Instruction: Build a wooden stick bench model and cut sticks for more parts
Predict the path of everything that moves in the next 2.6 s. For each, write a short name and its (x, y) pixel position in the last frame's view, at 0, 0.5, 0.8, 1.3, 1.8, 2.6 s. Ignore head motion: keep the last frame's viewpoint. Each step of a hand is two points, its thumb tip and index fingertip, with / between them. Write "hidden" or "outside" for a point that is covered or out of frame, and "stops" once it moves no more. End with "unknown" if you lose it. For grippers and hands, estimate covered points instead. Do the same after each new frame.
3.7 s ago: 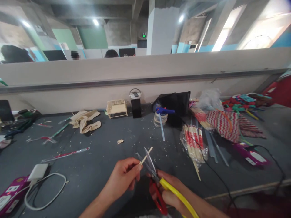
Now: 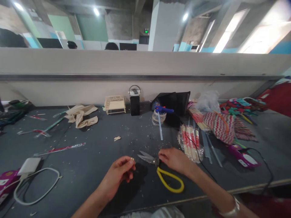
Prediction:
thin wooden stick: hidden hidden (172, 138) (144, 161) (143, 161) (123, 137)
bunch of short wooden stick pieces: (132, 159) (125, 164) (125, 164) (138, 162) (139, 165) (121, 139)
left hand: (134, 160)/(134, 165) (128, 163)/(129, 170) (127, 164)/(128, 169) (141, 163)/(141, 167) (142, 165)/(142, 172) (125, 140)/(124, 144)
right hand: (162, 153)/(163, 157) (179, 138)/(177, 140) (173, 141)/(172, 140) (144, 162)/(145, 159) (141, 163)/(144, 162) (162, 164)/(160, 158)

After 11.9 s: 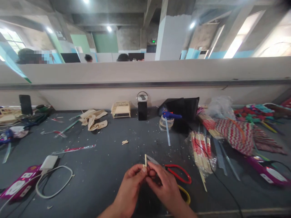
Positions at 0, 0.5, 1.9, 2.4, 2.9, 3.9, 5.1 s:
scissors with red and yellow handles: (168, 171) (168, 171) (167, 172) (174, 178) (169, 180) (157, 181) hidden
thin wooden stick: (146, 162) (146, 157) (133, 155) (134, 158) (142, 158) (146, 163) (149, 184)
bunch of short wooden stick pieces: (144, 166) (144, 163) (131, 159) (131, 161) (138, 161) (142, 166) hidden
left hand: (148, 169)/(151, 171) (148, 164)/(151, 165) (133, 159)/(136, 164) (135, 161)/(137, 168) (142, 161)/(141, 171) (144, 167)/(144, 175) (146, 191)/(147, 196)
right hand: (148, 177)/(147, 165) (148, 172)/(149, 159) (179, 185)/(166, 167) (172, 186)/(167, 171) (164, 183)/(155, 178) (150, 183)/(150, 185) unknown

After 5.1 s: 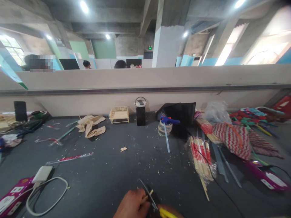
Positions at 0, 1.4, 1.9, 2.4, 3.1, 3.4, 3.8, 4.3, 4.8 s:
thin wooden stick: (149, 194) (141, 190) (141, 190) (141, 184) (142, 176) (141, 175) (140, 170) hidden hidden
bunch of short wooden stick pieces: hidden (137, 178) (129, 168) (129, 169) (138, 178) (139, 175) (137, 170) (142, 171) (142, 172)
left hand: (147, 202)/(148, 208) (138, 178)/(135, 191) (130, 168)/(130, 176) (131, 169)/(132, 176) (141, 176)/(142, 186) (143, 174)/(144, 183) (141, 171)/(143, 174) (144, 173)/(148, 177) (144, 174)/(149, 178)

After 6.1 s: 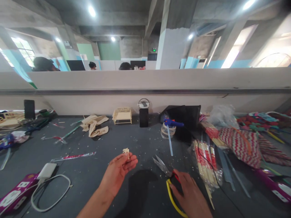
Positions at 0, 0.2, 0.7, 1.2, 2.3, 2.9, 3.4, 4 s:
scissors with red and yellow handles: (172, 178) (172, 178) (174, 183) (169, 183) (151, 171) (153, 169) (154, 170) (153, 172)
bunch of short wooden stick pieces: (127, 152) (127, 152) (130, 155) (132, 154) (143, 165) (145, 164) (142, 163) (143, 166)
left hand: (129, 155)/(131, 155) (129, 154)/(132, 153) (132, 156)/(135, 158) (135, 156)/(136, 157) (146, 166)/(148, 167) (149, 167)/(151, 168) (146, 165)/(148, 166) (147, 168)/(149, 170)
right hand: (173, 183)/(173, 171) (176, 187)/(174, 172) (175, 195)/(171, 185) (161, 187)/(159, 171) (149, 174)/(150, 157) (149, 173)/(151, 158) (148, 173)/(152, 158) (147, 174)/(151, 160)

